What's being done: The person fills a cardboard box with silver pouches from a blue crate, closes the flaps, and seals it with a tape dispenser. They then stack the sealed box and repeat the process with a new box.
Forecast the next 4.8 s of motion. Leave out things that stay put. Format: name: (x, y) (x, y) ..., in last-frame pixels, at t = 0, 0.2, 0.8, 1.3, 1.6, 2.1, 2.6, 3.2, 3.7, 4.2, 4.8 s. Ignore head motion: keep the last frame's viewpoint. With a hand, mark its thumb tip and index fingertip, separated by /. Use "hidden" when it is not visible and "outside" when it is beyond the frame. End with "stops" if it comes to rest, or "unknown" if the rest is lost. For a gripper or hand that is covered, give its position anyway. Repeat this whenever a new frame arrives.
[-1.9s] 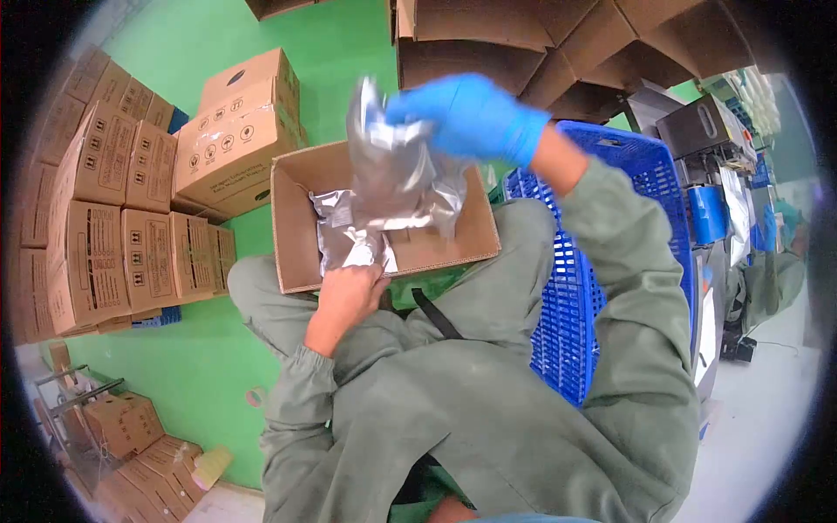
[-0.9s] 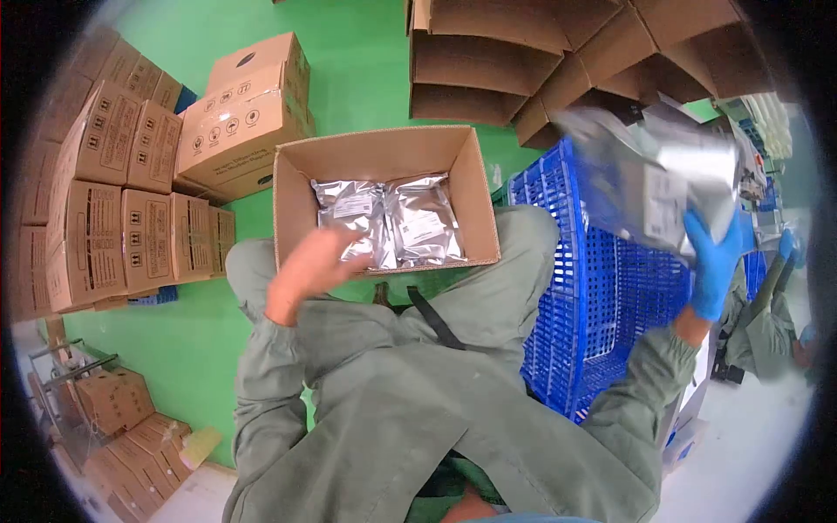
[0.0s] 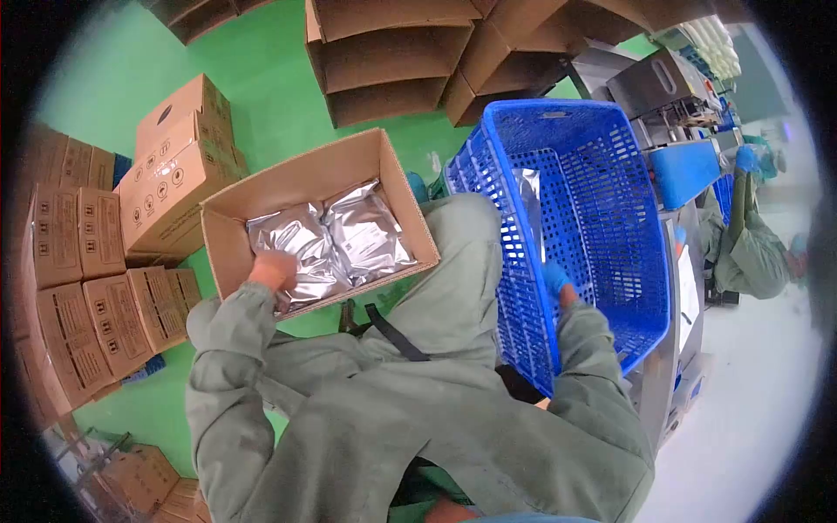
silver pouch: (530, 216) (533, 209) (255, 150) (361, 226) (363, 227) stops
silver pouch: hidden hidden hidden hidden hidden (718, 163) (691, 170) (297, 107) (282, 249) stops
left hand: (291, 284)/(288, 273) (297, 271)/(295, 259) (227, 174)/(197, 167) (384, 269)/(370, 211) (386, 259)/(382, 200) (274, 269)/(265, 238) (170, 334)/(161, 316) (223, 178)/(278, 169) (291, 281)/(277, 271) (282, 283)/(287, 238) (215, 259)/(205, 246)
right hand: (535, 258)/(546, 261) (538, 247)/(542, 249) (412, 227)/(428, 211) (520, 244)/(519, 236) (522, 236)/(520, 227) (687, 237)/(688, 231) (684, 221)/(687, 217) (457, 173)/(467, 158) (307, 292)/(307, 269) (391, 299)/(392, 287) (500, 197)/(506, 185)

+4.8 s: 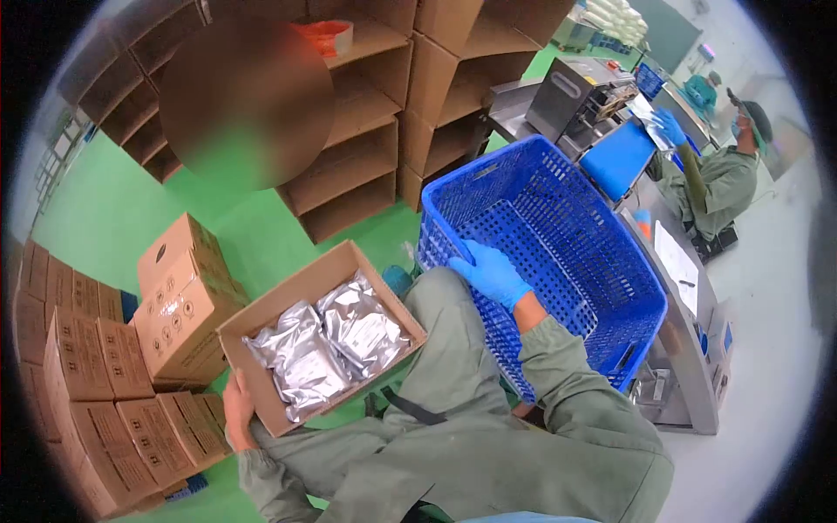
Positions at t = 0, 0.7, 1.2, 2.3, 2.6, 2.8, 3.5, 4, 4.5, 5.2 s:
cardboard box: (322, 337) (320, 338) (320, 338) (320, 338) (317, 344) (320, 345) (322, 347) (324, 343) (315, 342) (309, 349)
orange tape dispenser: (324, 38) (324, 38) (324, 38) (324, 38) (324, 38) (324, 38) (324, 38) (324, 38) (324, 38) (312, 318)
silver pouch: (650, 124) (650, 124) (616, 156) (309, 321) (275, 331) (275, 331) hidden hidden hidden hidden
left hand: (239, 373)/(228, 364) (228, 432)/(227, 427) (222, 462)/(215, 463) (373, 372)/(365, 307) (325, 377)/(310, 330) (266, 389)/(253, 348) (353, 370)/(351, 348) (300, 346)/(273, 337) (262, 320)/(245, 305) (276, 326)/(254, 314)
right hand: (455, 262)/(459, 249) (639, 211)/(636, 202) (645, 197)/(655, 182) (378, 306)/(386, 304) (382, 315)/(401, 309) (363, 362)/(368, 354) (323, 342)/(336, 329) (319, 317)/(324, 308) (337, 240)/(340, 236) (325, 347)/(311, 299)

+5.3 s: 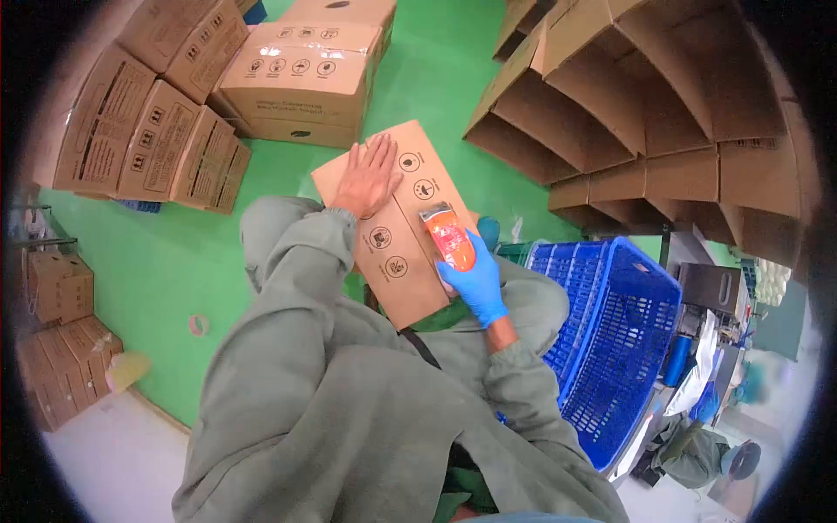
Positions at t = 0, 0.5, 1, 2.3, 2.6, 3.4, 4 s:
cardboard box: (399, 222) (404, 223) (401, 223) (404, 220) (410, 203) (410, 166) (392, 161)
orange tape dispenser: (449, 238) (435, 247) (438, 262) (448, 299) (455, 305) (677, 133) (669, 46)
left hand: (398, 172)/(392, 140) (400, 212)/(409, 184) (414, 214)/(422, 225) (419, 319)/(436, 256) (403, 279)/(425, 211) (423, 261)/(435, 206) (412, 122)/(409, 107)
right hand: (437, 267)/(461, 231) (437, 275)/(459, 237) (434, 293)/(456, 250) (448, 320)/(450, 285) (452, 319)/(455, 288) (658, 150)/(691, 123) (422, 194)/(438, 165)

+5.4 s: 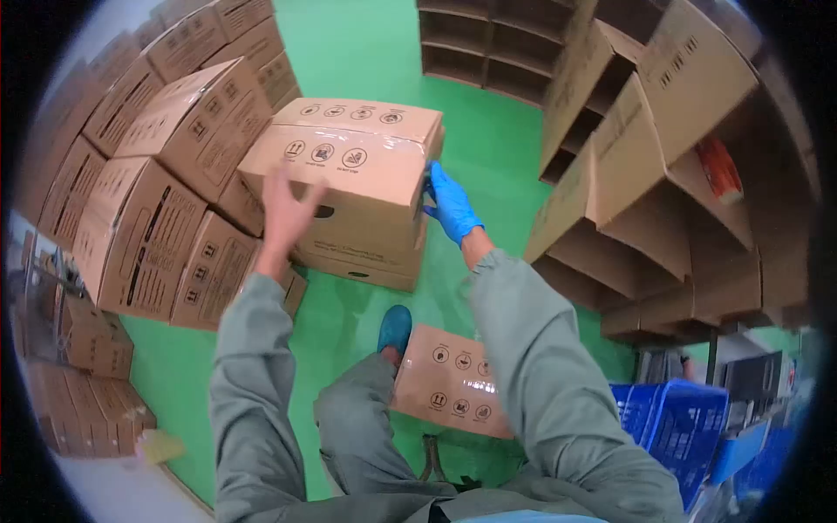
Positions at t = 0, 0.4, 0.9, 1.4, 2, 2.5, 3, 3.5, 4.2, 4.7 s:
cardboard box: (700, 150) (700, 150) (723, 119) (521, 361) (503, 402) (513, 467) (513, 467) (536, 451) (509, 395) (508, 399)
orange tape dispenser: (719, 170) (721, 163) (780, 314) (723, 182) stops
silver pouch: hidden hidden (686, 473) (641, 455) (613, 443) (681, 446) (583, 319) (452, 374) stops
left hand: (321, 185)/(286, 155) (585, 207)/(567, 143) (617, 23)/(593, 11) (336, 373)/(328, 346) (411, 383)/(402, 345) outside/(638, 476) (544, 425)/(531, 395) (451, 445)/(450, 418) (405, 350)/(402, 340) (410, 361)/(401, 346)
right hand: (433, 163)/(422, 170) (725, 192)/(747, 181) (755, 336)/(773, 341) (748, 227)/(758, 215) (606, 473)/(604, 475) outside (570, 484)/(624, 439) (519, 462)/(518, 441) (644, 407)/(641, 401) (644, 407)/(641, 404)

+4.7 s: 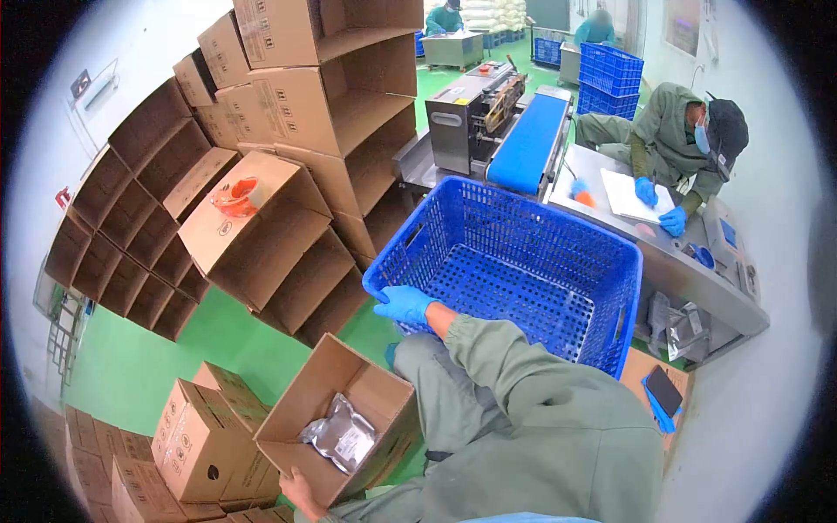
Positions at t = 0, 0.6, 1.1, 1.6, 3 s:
cardboard box: (336, 421) (330, 418) (285, 448) (251, 511) (232, 477)
left hand: (294, 469)/(288, 469) (305, 482)/(299, 480) (291, 496)/(293, 494) outside unknown
right hand: (377, 311)/(386, 306) (377, 300)/(390, 301) (336, 413)/(314, 391) outside/(261, 515) outside

